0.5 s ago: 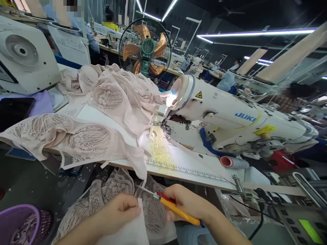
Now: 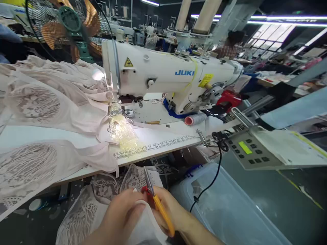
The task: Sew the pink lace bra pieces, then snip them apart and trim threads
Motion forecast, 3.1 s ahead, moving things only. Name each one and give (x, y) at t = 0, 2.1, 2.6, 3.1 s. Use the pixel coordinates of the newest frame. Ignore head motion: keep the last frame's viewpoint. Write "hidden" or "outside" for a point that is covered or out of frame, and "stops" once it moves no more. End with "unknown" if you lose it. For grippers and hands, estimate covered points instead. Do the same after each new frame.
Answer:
orange and red handled scissors: (155, 199) hidden (147, 199) (164, 206)
pink lace bra piece: (145, 229) hidden (145, 184) (137, 218)

